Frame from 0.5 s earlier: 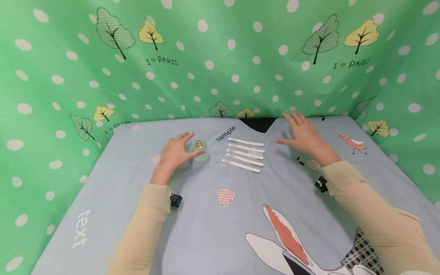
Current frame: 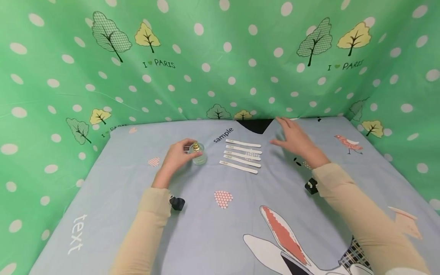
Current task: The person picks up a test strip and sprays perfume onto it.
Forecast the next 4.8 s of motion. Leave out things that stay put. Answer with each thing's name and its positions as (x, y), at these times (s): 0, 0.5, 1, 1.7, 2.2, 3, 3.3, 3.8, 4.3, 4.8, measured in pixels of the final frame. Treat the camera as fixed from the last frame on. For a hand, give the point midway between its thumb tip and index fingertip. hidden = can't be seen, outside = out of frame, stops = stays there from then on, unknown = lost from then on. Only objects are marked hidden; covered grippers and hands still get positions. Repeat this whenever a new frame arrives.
right hand: (272, 129) (270, 134) (269, 135) (262, 137) (260, 138) (259, 139) (259, 140) (258, 144) stops

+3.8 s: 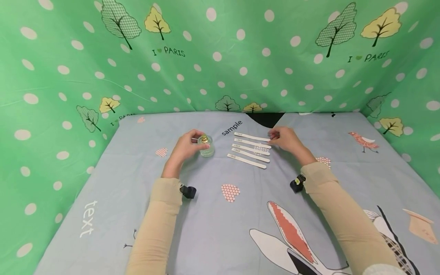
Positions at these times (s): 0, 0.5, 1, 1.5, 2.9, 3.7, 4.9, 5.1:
glass perfume bottle with gold nozzle: (206, 147) (206, 147) (206, 146) (206, 146) (206, 140) (205, 135) (210, 134) (211, 134)
white paper test strip: (252, 137) (252, 137) (251, 137) (252, 135) (255, 124) (255, 120) (247, 118) (246, 118)
right hand: (268, 138) (267, 140) (267, 141) (267, 138) (272, 126) (272, 122) (264, 119) (264, 118)

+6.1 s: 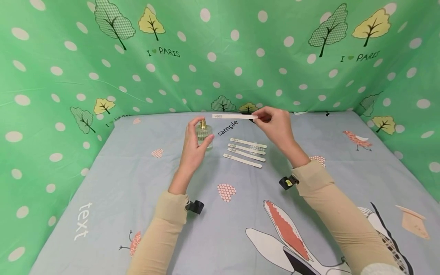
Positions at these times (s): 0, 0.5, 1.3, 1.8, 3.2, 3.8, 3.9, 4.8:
glass perfume bottle with gold nozzle: (204, 132) (204, 132) (198, 129) (197, 130) (190, 130) stops
white paper test strip: (234, 116) (231, 118) (233, 118) (232, 119) (247, 113) (257, 112) (258, 113) (271, 112)
left hand: (205, 126) (205, 126) (199, 122) (198, 124) (190, 122) (185, 123) stops
right hand: (252, 115) (249, 117) (250, 118) (249, 119) (265, 114) (274, 114) (275, 114) (289, 113)

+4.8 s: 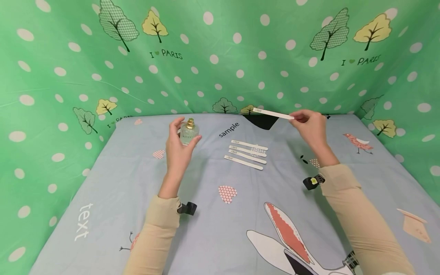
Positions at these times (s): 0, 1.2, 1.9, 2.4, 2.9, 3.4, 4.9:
white paper test strip: (273, 114) (287, 120) (287, 127) stops
right hand: (290, 116) (302, 123) (302, 130) (304, 133) (305, 133) (303, 133) (289, 133)

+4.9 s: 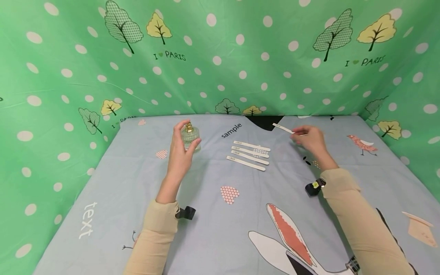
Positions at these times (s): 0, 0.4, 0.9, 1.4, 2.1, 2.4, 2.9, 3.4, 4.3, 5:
white paper test strip: (252, 146) (252, 146) (252, 146) (252, 146) (252, 146) (252, 146) (252, 146) (252, 145) (250, 146) (252, 136)
right hand: (291, 134) (287, 135) (280, 137) (273, 141) (268, 144) (268, 145) (268, 148) (267, 149) (266, 148) (266, 133)

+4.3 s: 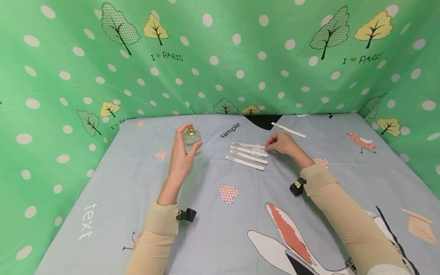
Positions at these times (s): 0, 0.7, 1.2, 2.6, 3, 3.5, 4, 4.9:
white paper test strip: (249, 145) (250, 135) (247, 126) (236, 124) (234, 125) (231, 125) stops
right hand: (264, 147) (264, 132) (264, 125) (256, 123) (253, 124) (251, 124) (246, 126) (250, 125)

